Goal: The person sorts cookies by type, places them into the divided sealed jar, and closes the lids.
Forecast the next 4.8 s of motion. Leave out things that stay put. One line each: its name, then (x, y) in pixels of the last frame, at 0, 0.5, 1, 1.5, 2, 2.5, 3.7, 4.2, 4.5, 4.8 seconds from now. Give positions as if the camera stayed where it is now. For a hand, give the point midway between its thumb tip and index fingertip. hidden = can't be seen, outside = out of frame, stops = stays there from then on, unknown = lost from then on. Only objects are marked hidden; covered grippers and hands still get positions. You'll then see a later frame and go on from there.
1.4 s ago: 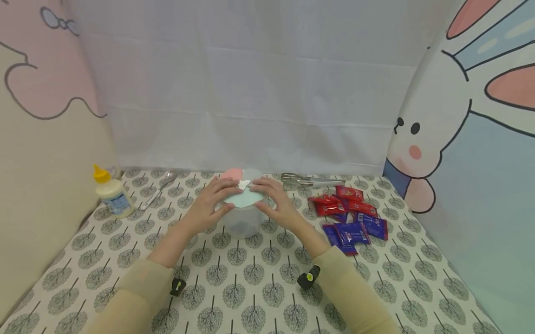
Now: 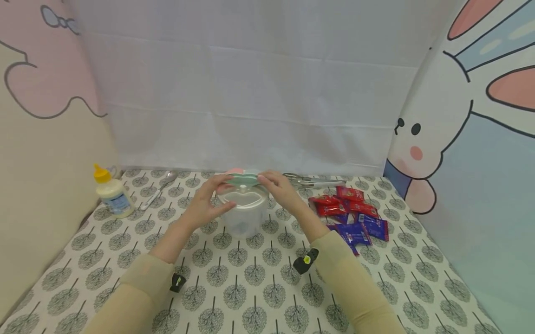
red cookie packet: (325, 199) (325, 199) (325, 199) (323, 200) (321, 191) (311, 176) (247, 179) (247, 191) (246, 196) (245, 220)
right hand: (256, 180) (291, 178) (323, 191) (318, 200) (319, 190) (310, 170) (252, 176) (251, 194) (253, 199) (267, 196)

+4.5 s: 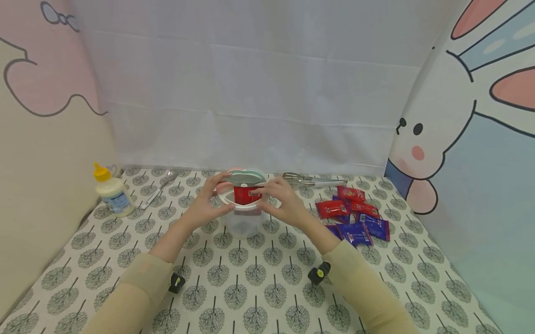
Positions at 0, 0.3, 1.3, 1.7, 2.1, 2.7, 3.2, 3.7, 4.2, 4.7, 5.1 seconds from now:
red cookie packet: (247, 196) (245, 219) stops
red cookie packet: (331, 209) (331, 209) (331, 209) (330, 207) (330, 205) (331, 195) (329, 185) (310, 172) (268, 171) (249, 175) (247, 186)
right hand: (253, 199) (268, 196) (334, 198) (328, 204) (326, 203) (328, 194) (322, 183) (303, 172) (268, 170) (249, 174) (248, 186)

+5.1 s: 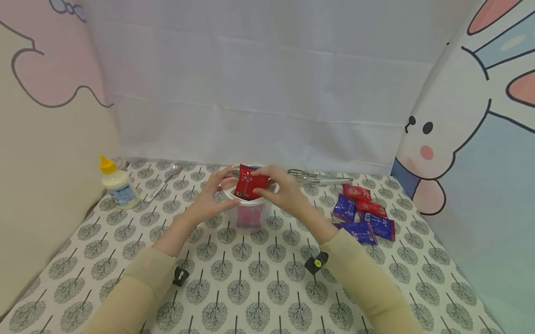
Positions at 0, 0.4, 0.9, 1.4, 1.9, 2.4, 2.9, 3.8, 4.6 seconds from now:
red cookie packet: (252, 183) (250, 192) (250, 217) stops
red cookie packet: (371, 209) (371, 209) (371, 209) (371, 209) (371, 209) (371, 209) (372, 206) (365, 184) (320, 156)
right hand: (252, 183) (251, 197) (273, 191) (330, 180) (362, 187) (370, 200) (369, 204) (364, 179) (320, 158)

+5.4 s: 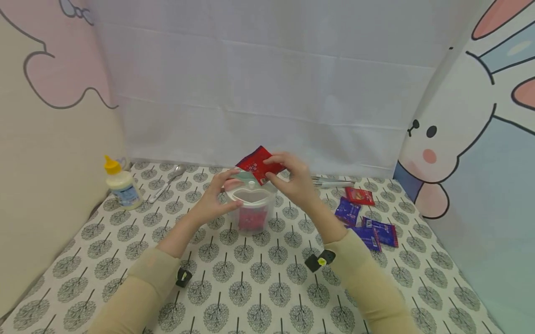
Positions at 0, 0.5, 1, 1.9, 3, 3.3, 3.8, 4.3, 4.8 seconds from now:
red cookie packet: (261, 165) (254, 174) (251, 178) (254, 177) (248, 193) stops
right hand: (264, 170) (260, 179) (258, 185) (256, 181) (261, 198) (262, 201) (296, 181) (348, 175) (357, 187)

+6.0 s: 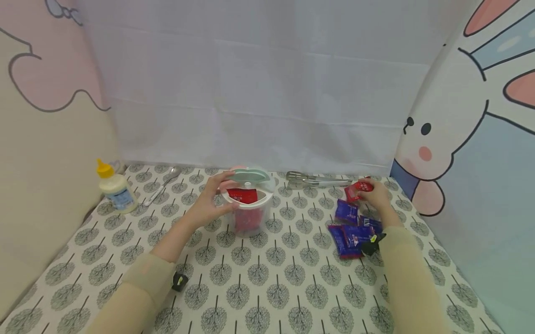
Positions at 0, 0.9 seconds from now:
red cookie packet: (359, 191) (331, 155)
right hand: (358, 186) (331, 155)

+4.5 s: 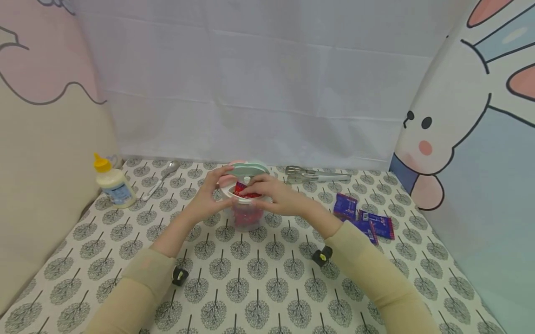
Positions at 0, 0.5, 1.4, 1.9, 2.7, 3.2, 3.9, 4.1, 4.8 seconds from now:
left hand: (233, 184) (234, 184) (233, 184) (234, 184) (236, 194) (236, 198) (230, 187) (230, 185) (243, 188)
right hand: (244, 200) (239, 202) (246, 198) (255, 196) (256, 195) (256, 197) (250, 195) (250, 192) (265, 183)

